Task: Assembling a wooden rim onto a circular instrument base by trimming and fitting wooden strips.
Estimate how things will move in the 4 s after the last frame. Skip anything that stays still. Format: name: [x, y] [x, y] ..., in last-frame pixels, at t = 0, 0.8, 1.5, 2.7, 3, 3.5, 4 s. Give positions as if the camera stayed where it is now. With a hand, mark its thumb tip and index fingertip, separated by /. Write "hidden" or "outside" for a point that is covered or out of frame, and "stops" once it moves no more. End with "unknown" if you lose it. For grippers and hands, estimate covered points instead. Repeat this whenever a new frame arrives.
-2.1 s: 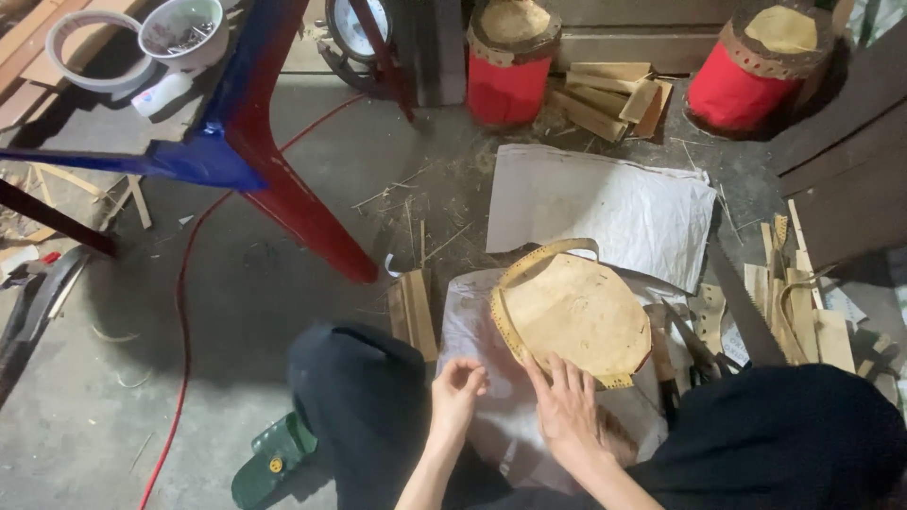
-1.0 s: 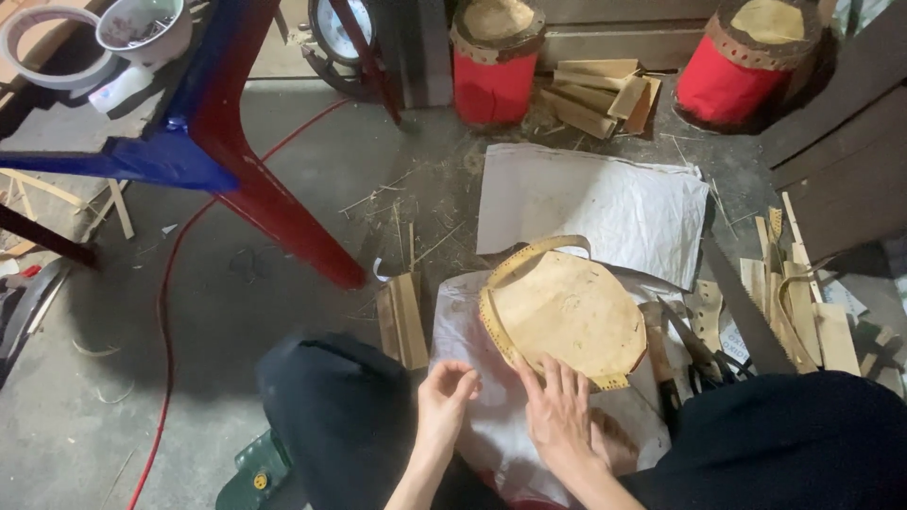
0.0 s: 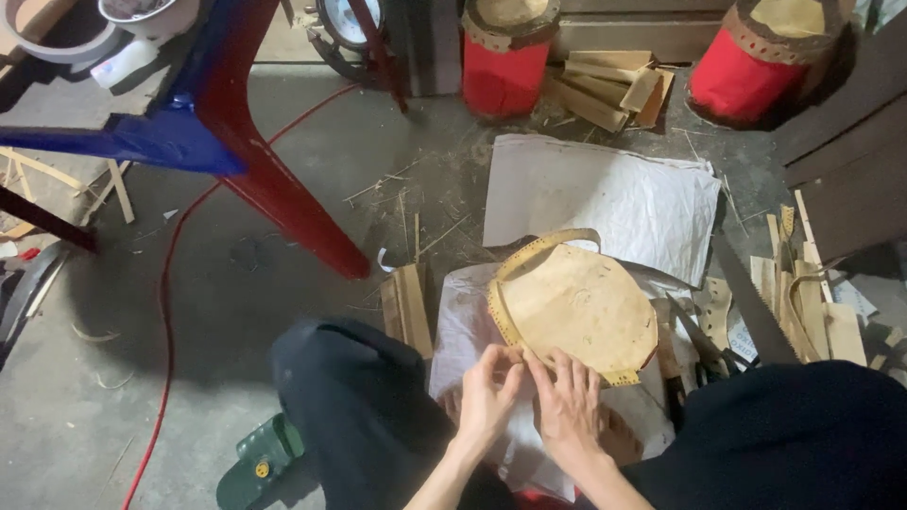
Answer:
left hand: [519, 363]/[519, 362] [517, 363]/[519, 362] [494, 349]/[490, 342] [513, 346]/[514, 344] [517, 344]/[519, 345] [521, 348]/[519, 353] [519, 348]/[519, 357]

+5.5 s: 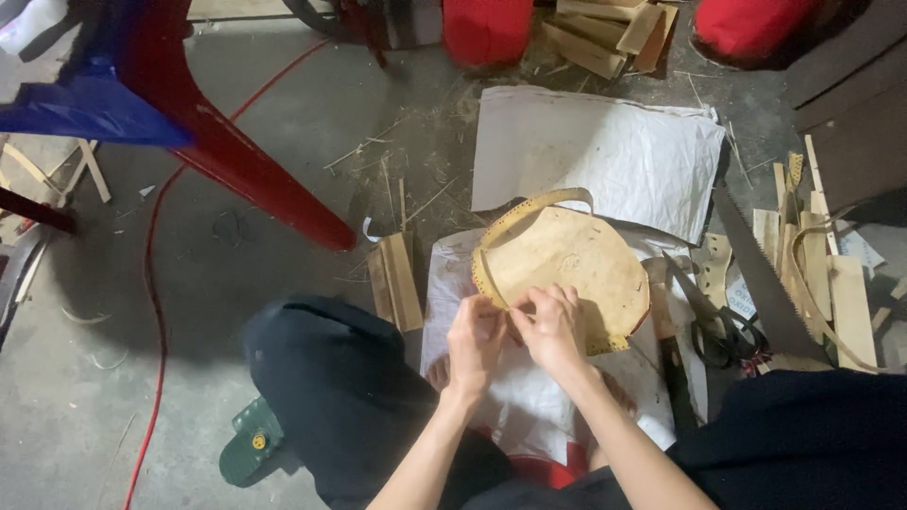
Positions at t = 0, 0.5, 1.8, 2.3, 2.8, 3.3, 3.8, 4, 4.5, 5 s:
right hand: [514, 314]/[520, 311] [501, 309]/[506, 310] [495, 306]/[505, 305] [496, 310]/[508, 313] [494, 310]/[511, 307] [530, 285]/[528, 287] [781, 264]/[772, 262] [758, 317]/[748, 309] [662, 341]/[683, 336] [666, 337]/[686, 331]

